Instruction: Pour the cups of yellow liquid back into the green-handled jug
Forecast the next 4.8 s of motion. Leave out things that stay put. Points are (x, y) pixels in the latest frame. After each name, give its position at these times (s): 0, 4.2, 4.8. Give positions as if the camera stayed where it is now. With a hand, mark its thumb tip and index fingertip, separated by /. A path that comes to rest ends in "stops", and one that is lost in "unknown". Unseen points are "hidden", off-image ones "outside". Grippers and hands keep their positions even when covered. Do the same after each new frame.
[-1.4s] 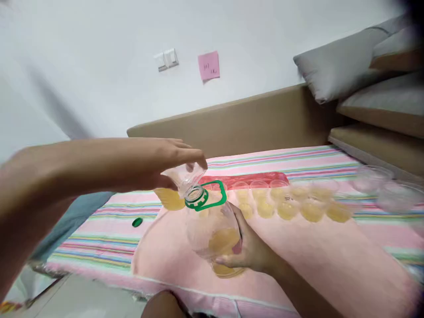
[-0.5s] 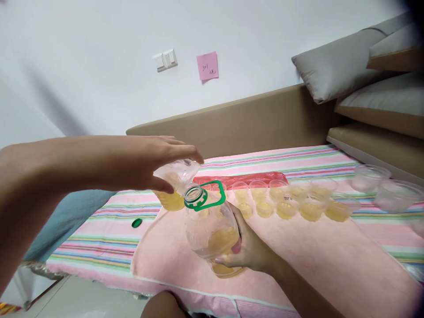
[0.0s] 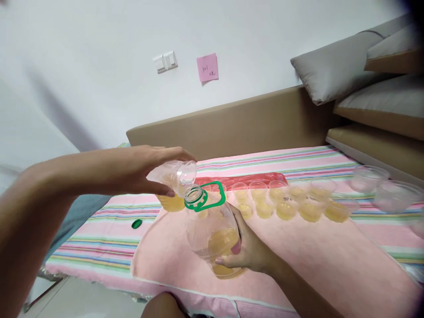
open clear jug with green handle: (213, 231) (240, 219) (325, 229)
right hand: (216, 265)/(223, 204) (239, 239)/(248, 197) (321, 251)/(332, 205)

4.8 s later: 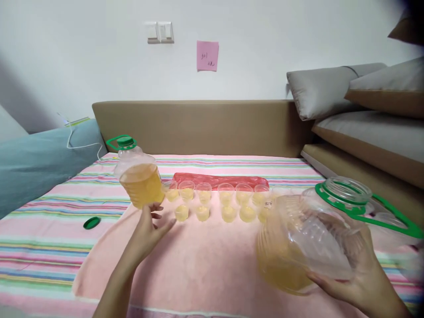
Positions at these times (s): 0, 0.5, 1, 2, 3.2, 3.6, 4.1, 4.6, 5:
open clear jug with green handle: (310, 238) (305, 237) (302, 235) (288, 233) (289, 234) stops
small clear plastic cup: (182, 211) (181, 211) (182, 211) (202, 195) (287, 162) (288, 156) (290, 155) (295, 153) (298, 152)
left hand: (175, 216)/(161, 208) (188, 215)/(173, 204) (191, 211)/(178, 201) (216, 205)/(202, 173) (323, 183)/(296, 148) (325, 181)/(297, 141) (326, 180)/(301, 138) (335, 178)/(305, 135) (336, 179)/(309, 136)
right hand: (302, 260)/(320, 216) (295, 260)/(309, 216) (292, 258)/(309, 213) (287, 257)/(301, 210) (287, 257)/(299, 207) stops

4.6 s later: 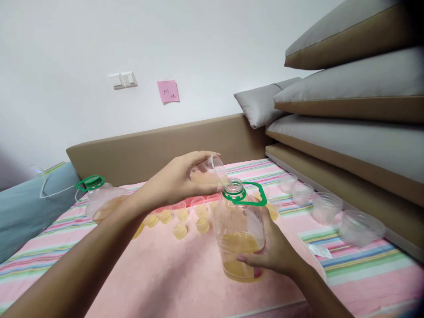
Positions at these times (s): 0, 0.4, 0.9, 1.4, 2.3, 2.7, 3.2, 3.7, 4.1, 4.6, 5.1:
small clear plastic cup: (208, 173) (209, 172) (210, 171) (212, 170) (220, 168) (226, 168) (231, 168) (233, 169) stops
left hand: (226, 187)/(221, 156) (226, 188)/(222, 157) (227, 188)/(222, 156) (232, 189)/(224, 156) (237, 190)/(237, 154) (235, 190)/(241, 154) (228, 188)/(248, 159) (224, 187)/(249, 168) (225, 187)/(249, 169) (223, 189)/(252, 167) (222, 187)/(250, 164)

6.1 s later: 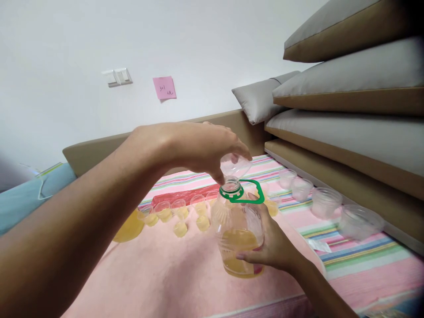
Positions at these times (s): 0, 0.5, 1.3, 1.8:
small clear plastic cup: (235, 166) (235, 166) (225, 164) (215, 169)

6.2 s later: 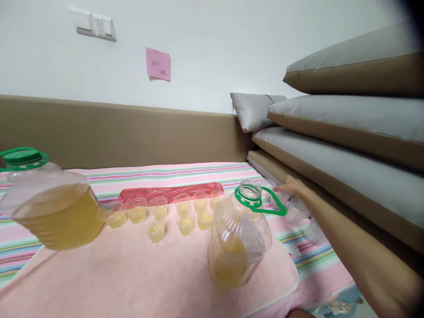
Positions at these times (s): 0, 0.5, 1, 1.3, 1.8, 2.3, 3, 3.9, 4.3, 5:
small clear plastic cup: (156, 231) (156, 231) (156, 231) (156, 231) (157, 236) (157, 234) (137, 237) (218, 181) (221, 176) (226, 171)

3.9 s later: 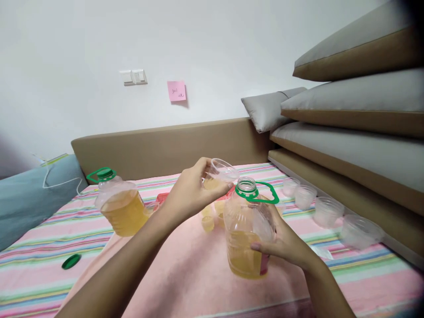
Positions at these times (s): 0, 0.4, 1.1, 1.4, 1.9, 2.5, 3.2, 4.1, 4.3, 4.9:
small clear plastic cup: (219, 178) (222, 175) (224, 171) (227, 169) (229, 169) (230, 168) stops
left hand: (231, 183)/(221, 172) (232, 183)/(225, 170) (237, 184)/(229, 167) (239, 183)/(232, 165) (240, 183)/(234, 164) (239, 182)/(236, 161) (242, 184)/(237, 161) (243, 184)/(239, 160) (243, 183)/(239, 158) (238, 183)/(239, 158)

